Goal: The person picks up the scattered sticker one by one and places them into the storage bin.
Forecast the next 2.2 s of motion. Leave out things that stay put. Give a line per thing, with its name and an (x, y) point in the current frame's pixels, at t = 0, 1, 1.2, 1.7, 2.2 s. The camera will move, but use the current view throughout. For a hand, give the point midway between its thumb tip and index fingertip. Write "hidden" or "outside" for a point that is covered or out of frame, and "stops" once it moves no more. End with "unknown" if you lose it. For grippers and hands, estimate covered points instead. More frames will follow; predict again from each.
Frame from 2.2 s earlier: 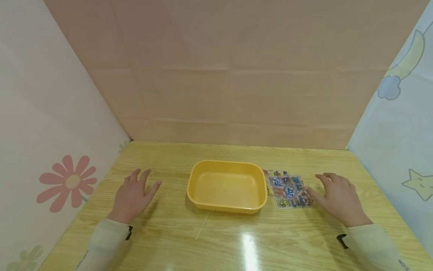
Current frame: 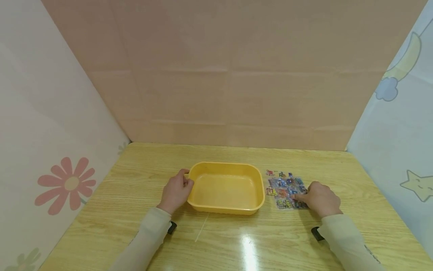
right hand: (305, 203) (297, 190) stops

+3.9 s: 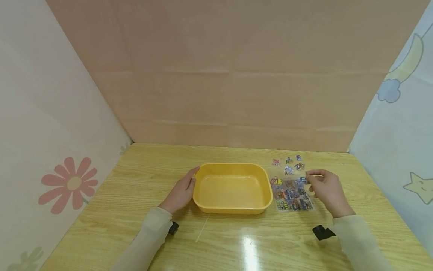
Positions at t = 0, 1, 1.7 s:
clear sticker sheet with red and blue cartoons: (289, 171) (276, 166) (255, 175)
right hand: (313, 174) (300, 169) (275, 178)

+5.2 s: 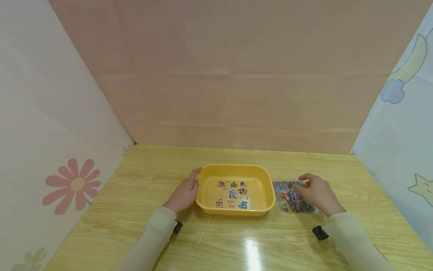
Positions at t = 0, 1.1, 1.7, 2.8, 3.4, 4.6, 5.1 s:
right hand: (301, 185) (304, 193) (303, 195) (306, 195) (309, 196) (313, 190) (314, 186)

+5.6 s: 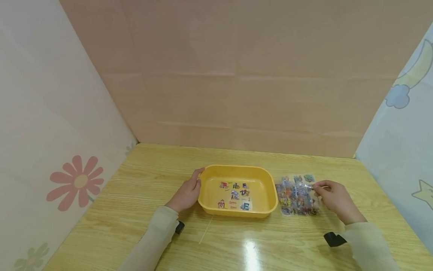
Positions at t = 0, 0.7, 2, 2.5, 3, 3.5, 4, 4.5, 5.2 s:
clear sticker sheet with pastel blue cartoons: (298, 190) (302, 177) (284, 175) (272, 177) (260, 181) (248, 182) (243, 186) (244, 190) (243, 192)
right hand: (320, 187) (325, 177) (306, 173) (294, 175) (282, 176) (271, 177) (262, 178) (261, 182) (260, 182)

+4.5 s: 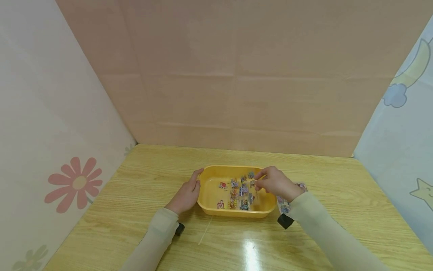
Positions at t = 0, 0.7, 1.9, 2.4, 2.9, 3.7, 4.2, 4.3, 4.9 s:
clear sticker sheet with pastel blue cartoons: (243, 190) (242, 193) (230, 196) stops
right hand: (260, 182) (258, 182) (269, 180) (278, 180) (288, 185) (302, 193) stops

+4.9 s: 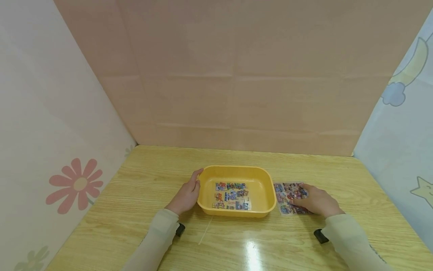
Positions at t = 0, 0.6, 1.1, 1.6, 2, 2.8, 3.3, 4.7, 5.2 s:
clear sticker sheet with small reddish figures: (292, 197) (292, 196) (292, 197) (293, 197) (293, 197) (293, 196) (295, 192) (298, 187) (298, 185)
right hand: (302, 195) (301, 194) (301, 195) (306, 198) (308, 197) (315, 192) (314, 189) (317, 184) (318, 182)

